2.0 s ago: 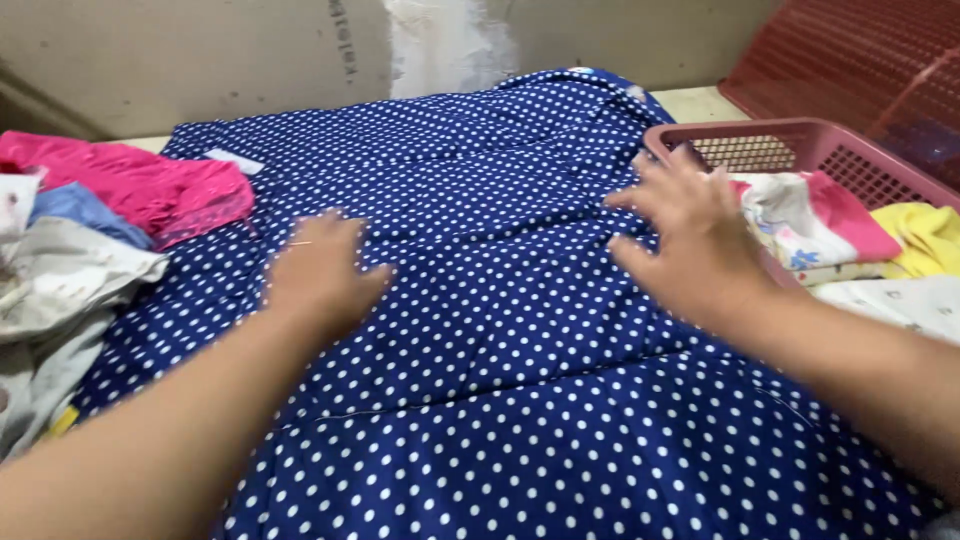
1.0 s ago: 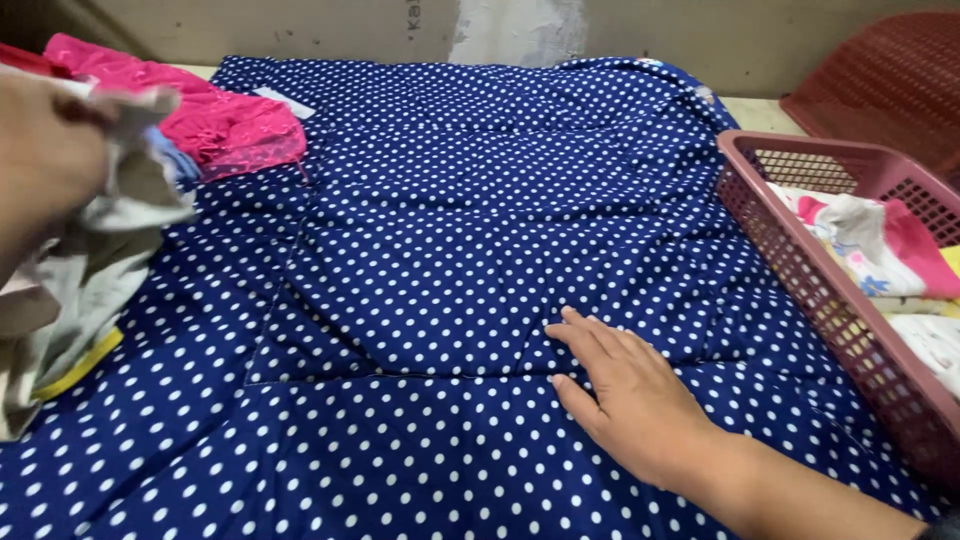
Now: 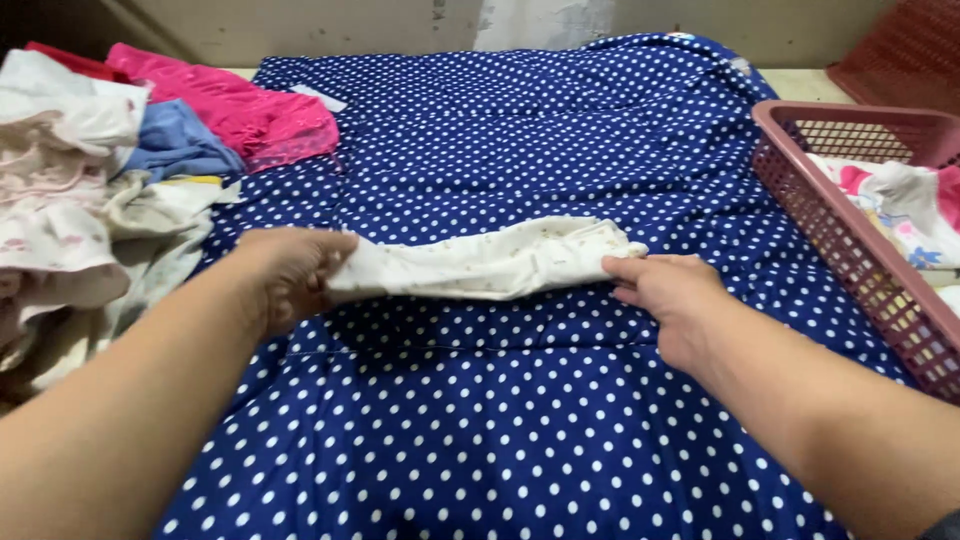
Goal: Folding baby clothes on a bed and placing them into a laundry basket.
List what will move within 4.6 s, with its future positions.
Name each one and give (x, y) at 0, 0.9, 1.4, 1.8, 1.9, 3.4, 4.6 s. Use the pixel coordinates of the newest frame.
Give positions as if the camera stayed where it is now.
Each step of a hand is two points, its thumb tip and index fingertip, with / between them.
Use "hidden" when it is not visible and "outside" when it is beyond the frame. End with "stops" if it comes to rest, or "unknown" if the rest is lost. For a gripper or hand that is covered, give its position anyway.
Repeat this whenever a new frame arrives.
white floral baby shirt: (480, 264) (547, 334) (547, 343) (543, 343) (528, 337) (526, 328) (557, 332)
left hand: (349, 235)/(352, 247) (365, 320)/(378, 338) (356, 325)/(367, 327) (497, 322)/(462, 273) (578, 346)/(533, 279) (583, 315)/(580, 327) (550, 297)/(539, 291)
right hand: (606, 264)/(615, 264) (694, 341)/(684, 350) (704, 328)/(688, 333) (690, 339)/(682, 331) (689, 340)/(679, 332) (684, 350)/(676, 351) (728, 362)/(693, 350)

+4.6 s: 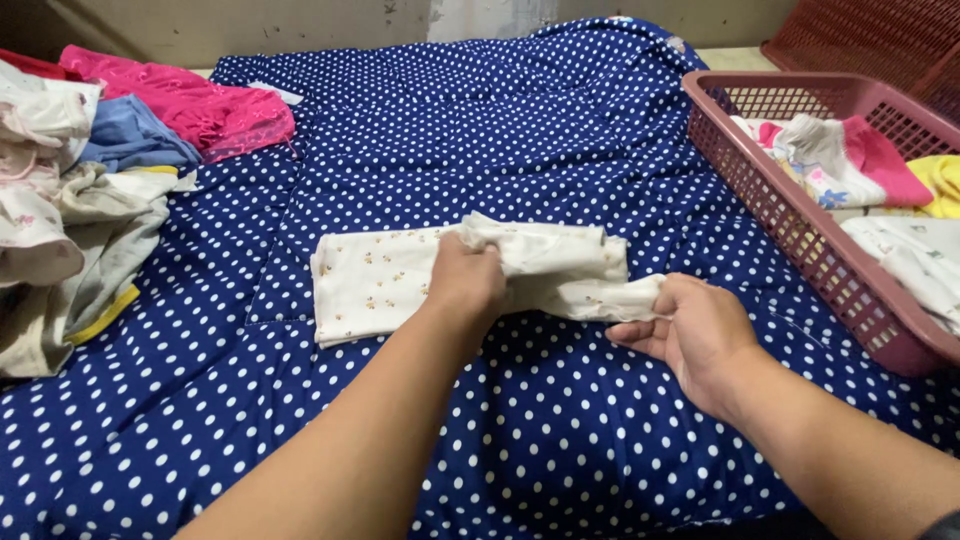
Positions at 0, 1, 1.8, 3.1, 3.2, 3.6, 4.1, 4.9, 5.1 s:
white floral baby shirt: (495, 270) (497, 262) (513, 253) (496, 270) stops
left hand: (497, 252)/(489, 250) (460, 222)/(467, 200) (469, 244)/(471, 209) (403, 298)/(351, 249) (392, 294)/(351, 257) (420, 299)/(370, 275) (407, 315)/(415, 304) (428, 330)/(419, 307) (428, 332)/(416, 310)
right hand: (659, 298)/(630, 293) (588, 259)/(579, 264) (583, 277)/(585, 266) (603, 282)/(598, 291) (623, 273)/(605, 288) (611, 300)/(609, 299) (632, 286)/(612, 303) (620, 292)/(609, 304) (625, 298)/(615, 308)

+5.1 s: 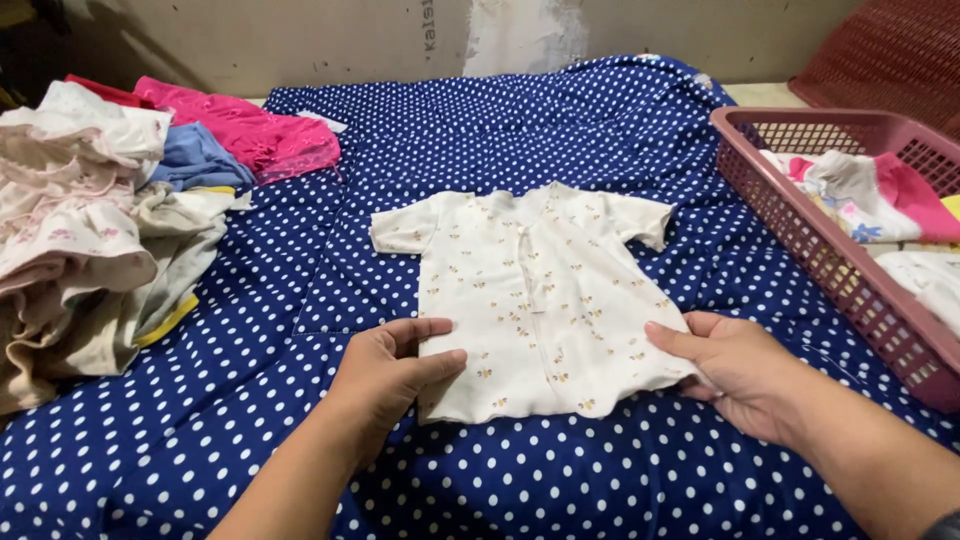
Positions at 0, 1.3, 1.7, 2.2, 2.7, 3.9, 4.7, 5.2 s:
white floral baby shirt: (535, 301) (535, 311) (535, 311) (539, 324) (537, 313) (658, 284) (468, 217) (496, 269)
left hand: (466, 354)/(453, 333) (451, 348)/(424, 310) (417, 290)/(385, 293) (451, 341)/(411, 310) (480, 340)/(425, 289) (471, 220)/(465, 255) (358, 267)/(356, 264) (366, 359)/(373, 316)
right hand: (656, 328)/(645, 338) (651, 312)/(655, 334) (655, 310)/(655, 334) (660, 328)/(663, 345) (635, 313)/(659, 325) (704, 272)/(670, 264) (593, 199)/(581, 196) (658, 261)/(643, 261)

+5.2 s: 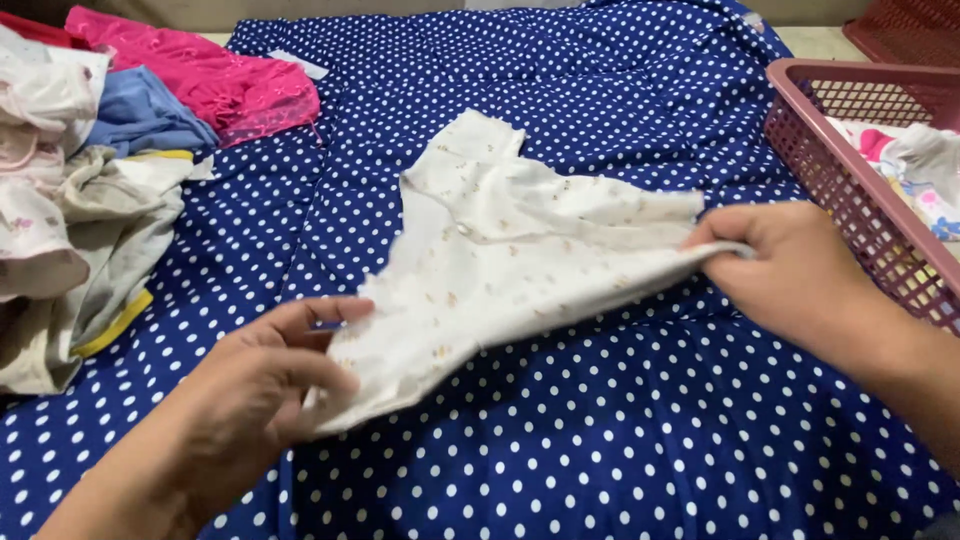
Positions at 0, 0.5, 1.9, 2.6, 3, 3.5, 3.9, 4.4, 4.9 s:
white floral baby shirt: (502, 262) (527, 284) (519, 252) (519, 249) (519, 253) (530, 248) stops
left hand: (345, 375)/(355, 316) (382, 330)/(347, 314) (403, 158)/(417, 117) (461, 232)/(433, 189) (459, 233)/(424, 187) (452, 221)/(410, 186) (465, 200)/(441, 179) (449, 185)/(429, 195) (454, 183)/(419, 154)
right hand: (697, 254)/(678, 253) (727, 235)/(712, 253) (661, 156)/(658, 131) (562, 247)/(574, 244) (578, 240)/(581, 241) (639, 200)/(632, 207) (610, 218)/(608, 224) (687, 201)/(676, 209) (702, 205)/(717, 201)

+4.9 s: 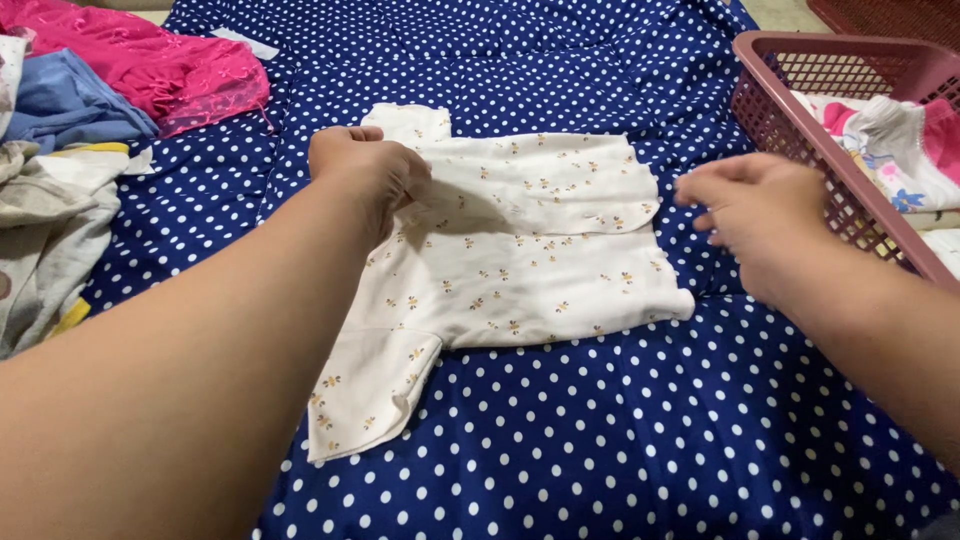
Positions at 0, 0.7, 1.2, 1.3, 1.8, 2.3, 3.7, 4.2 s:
white floral baby shirt: (502, 246) (502, 243) (496, 248) (499, 249) (505, 261) (511, 262) (516, 253) (538, 303)
left hand: (419, 172)/(380, 140) (420, 209)/(387, 198) (371, 259)/(293, 245) (379, 295)/(298, 266) (362, 366)/(340, 304) (308, 367)/(361, 332) (394, 326)/(401, 306) (346, 350)/(371, 352)
right hand: (680, 188)/(696, 184) (644, 217)/(654, 226) (629, 278)/(656, 303) (624, 302)/(643, 317) (701, 299)/(690, 321) (716, 290)/(694, 262) (701, 292)/(705, 293) (742, 305)/(762, 326)

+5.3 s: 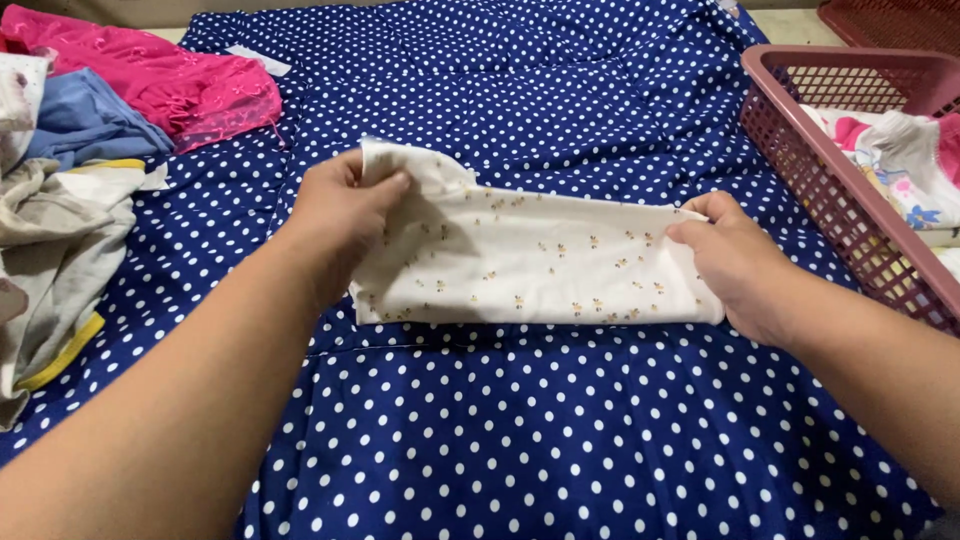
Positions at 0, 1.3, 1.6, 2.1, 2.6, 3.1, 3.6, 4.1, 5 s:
left hand: (407, 180)/(413, 180) (400, 214)/(441, 165) (401, 194)/(444, 127) (407, 233)/(318, 199) (382, 272)/(300, 210) (378, 294)/(363, 238) (320, 172)/(316, 132) (336, 126)/(342, 97) (498, 280)/(474, 228)
right hand: (673, 229)/(673, 220) (669, 222)/(668, 215) (667, 223)/(669, 214) (662, 230)/(664, 230) (676, 259)/(690, 238) (676, 264)/(691, 249) (674, 261)/(687, 246) (675, 260)/(689, 246) (536, 296)/(551, 236)

